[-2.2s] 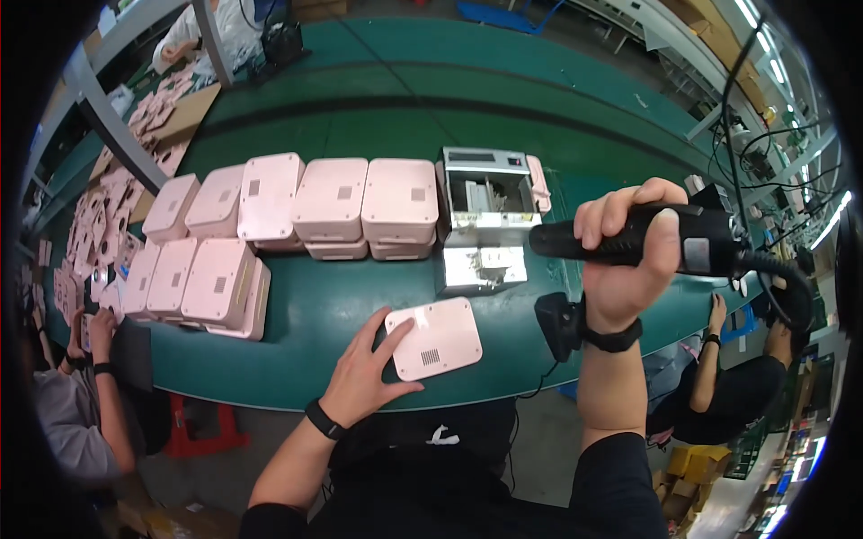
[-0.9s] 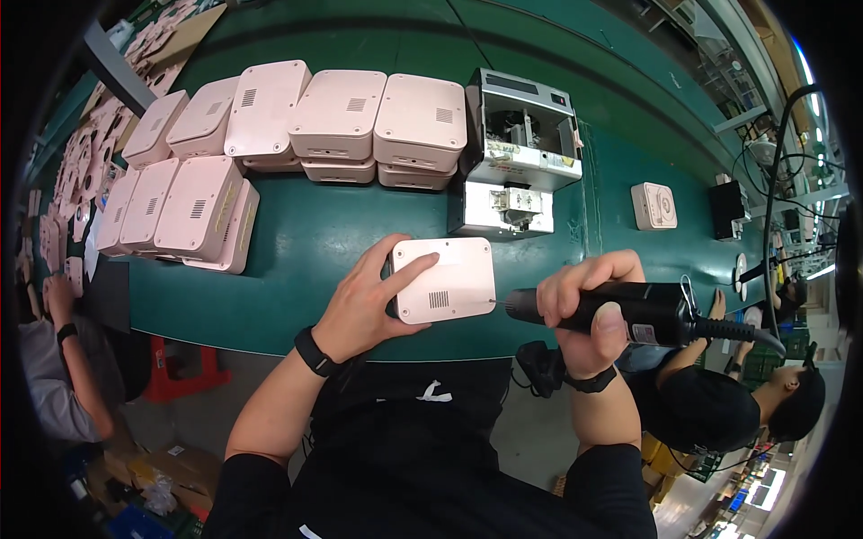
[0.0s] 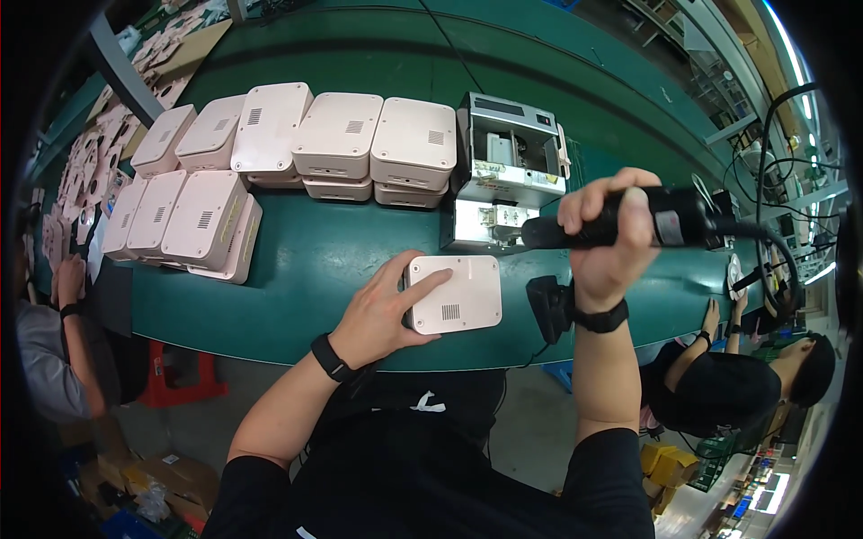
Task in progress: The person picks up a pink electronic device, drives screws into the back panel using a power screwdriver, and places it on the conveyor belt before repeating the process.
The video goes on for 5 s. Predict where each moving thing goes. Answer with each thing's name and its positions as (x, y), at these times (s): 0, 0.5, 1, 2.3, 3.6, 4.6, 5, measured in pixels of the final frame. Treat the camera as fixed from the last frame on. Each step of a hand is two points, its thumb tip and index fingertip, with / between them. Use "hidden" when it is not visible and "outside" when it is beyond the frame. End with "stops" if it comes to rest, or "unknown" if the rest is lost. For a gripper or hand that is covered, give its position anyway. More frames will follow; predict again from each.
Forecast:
black power screwdriver: (627, 221) (585, 325) (562, 335) (609, 254) (547, 354) (617, 422) (608, 373)
pink electronic device: (453, 292) (448, 292) (446, 292) (469, 298) (457, 296) (649, 265) (649, 265)
pink electronic device: (204, 217) (204, 217) (204, 217) (204, 217) (204, 217) (204, 217) (299, 237)
left hand: (429, 333)/(447, 273) (430, 330)/(448, 271) (430, 330)/(448, 272) (452, 335)/(474, 280) (456, 332)/(468, 273) (562, 325)/(554, 289) (332, 295)/(311, 232)
right hand: (636, 194)/(617, 174) (616, 330)/(586, 287) (567, 353)/(558, 305) (643, 232)/(610, 210) (607, 391)/(580, 323) (607, 443)/(625, 403) (609, 379)/(614, 349)

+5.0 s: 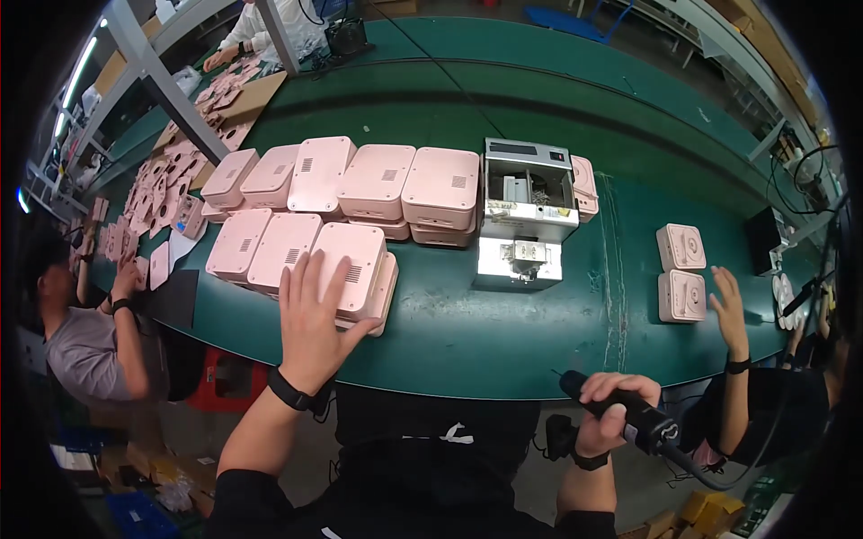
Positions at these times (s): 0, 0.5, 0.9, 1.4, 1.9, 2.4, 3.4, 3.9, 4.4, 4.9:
black power screwdriver: (620, 408) (641, 316) (604, 231) (595, 285) (592, 291) (593, 287) (597, 270) (582, 272) (598, 251) (545, 282)
pink electronic device: (345, 267) (473, 335) (471, 334) (466, 326) (463, 330) (466, 327) (485, 328) stops
left hand: (370, 319)/(351, 262) (448, 382)/(487, 349) (466, 372)/(480, 309) (467, 368)/(480, 304) (467, 369)/(481, 308) (467, 370)/(483, 313) (488, 368)/(507, 312) (489, 366)/(506, 312) (501, 368)/(521, 314) (502, 366)/(517, 318)
right hand: (618, 414)/(631, 384) (647, 307)/(647, 274) (604, 199)/(597, 193) (599, 265)/(596, 251) (589, 272)/(588, 259) (597, 274)/(589, 259) (610, 248)/(596, 234) (583, 253)/(575, 239) (608, 222)/(595, 212) (547, 273)/(545, 250)

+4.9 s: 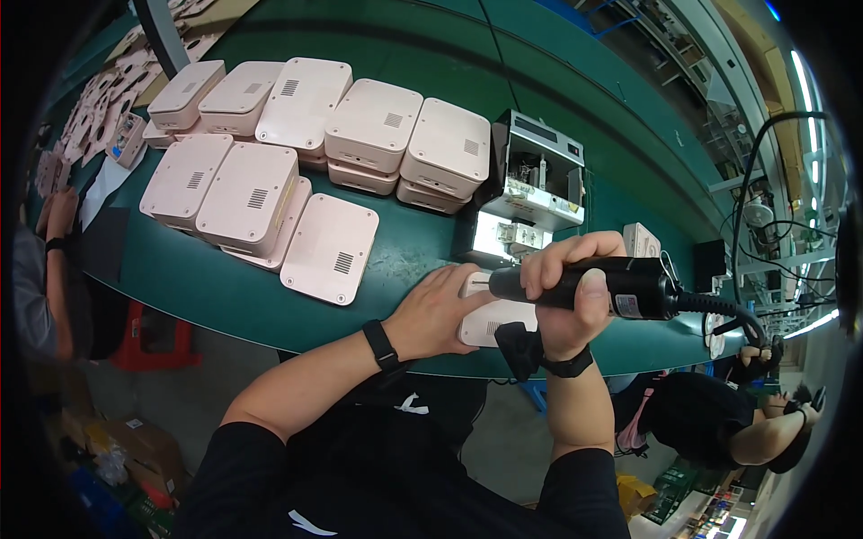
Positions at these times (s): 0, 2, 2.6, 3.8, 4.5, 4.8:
black power screwdriver: (587, 286) (601, 355) (629, 256) (578, 353) (584, 360) (546, 371)
pink electronic device: (494, 313) hidden (465, 307) (470, 298) stops
right hand: (599, 281)/(583, 251) (609, 362)/(600, 326) (653, 233)/(632, 216) (589, 366)/(574, 322) (640, 360)/(604, 313) (570, 408)/(554, 335)

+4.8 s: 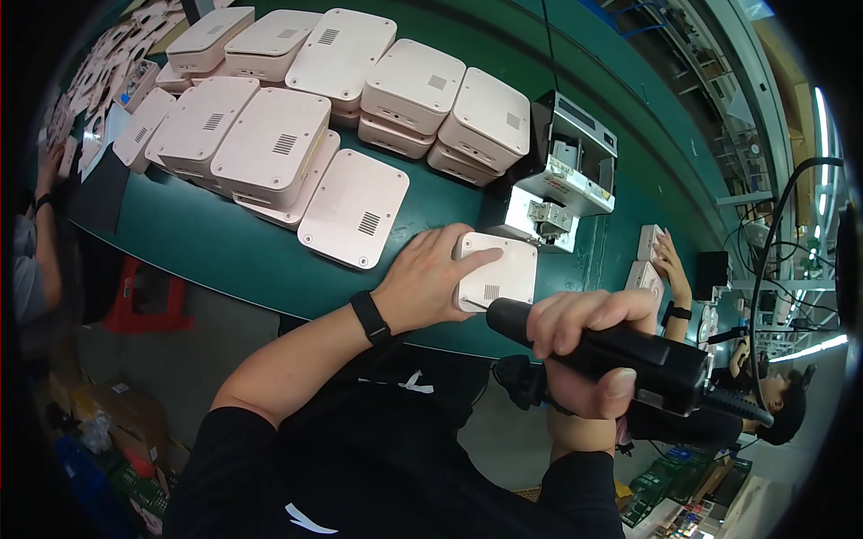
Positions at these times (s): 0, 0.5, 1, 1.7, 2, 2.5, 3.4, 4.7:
black power screwdriver: (600, 349) (567, 353) (661, 385) (651, 396) (655, 373) (657, 363) (653, 353) (644, 350)
pink electronic device: (495, 275) (496, 278) (476, 296) (521, 292) (521, 296) (521, 295) (521, 293) (636, 225)
left hand: (470, 305)/(498, 252) (471, 309)/(496, 256) (467, 322)/(468, 271) (495, 326)/(539, 276) (496, 325)/(540, 279) unknown
right hand: (631, 385)/(602, 314) (564, 395)/(559, 319) (678, 396)/(679, 359) (665, 399)/(655, 373) (665, 374)/(653, 345) (668, 369)/(656, 339) (660, 344)/(650, 326) (663, 357)/(657, 332)

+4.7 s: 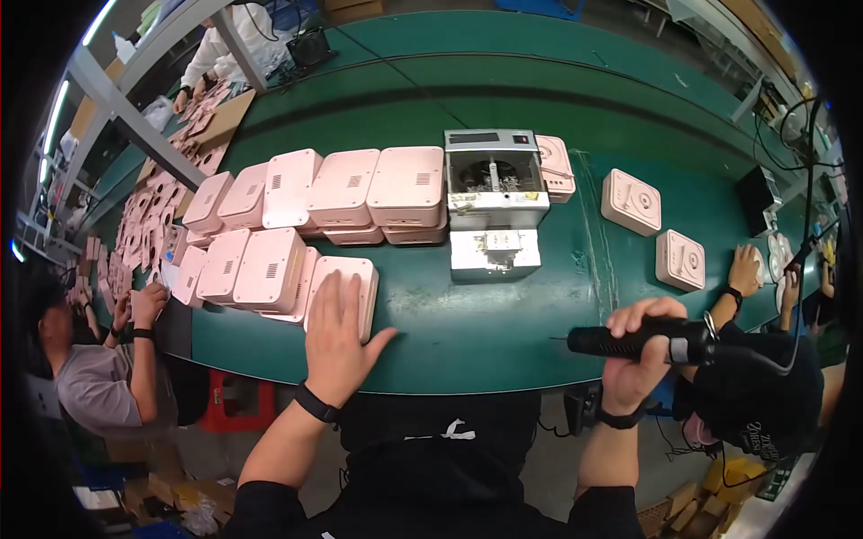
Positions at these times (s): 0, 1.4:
black power screwdriver: (641, 342) (550, 267)
pink electronic device: (341, 296) (453, 328)
left hand: (387, 331)/(369, 284) (440, 366)/(444, 305)
right hand: (662, 344)/(659, 312) (552, 240)/(555, 229)

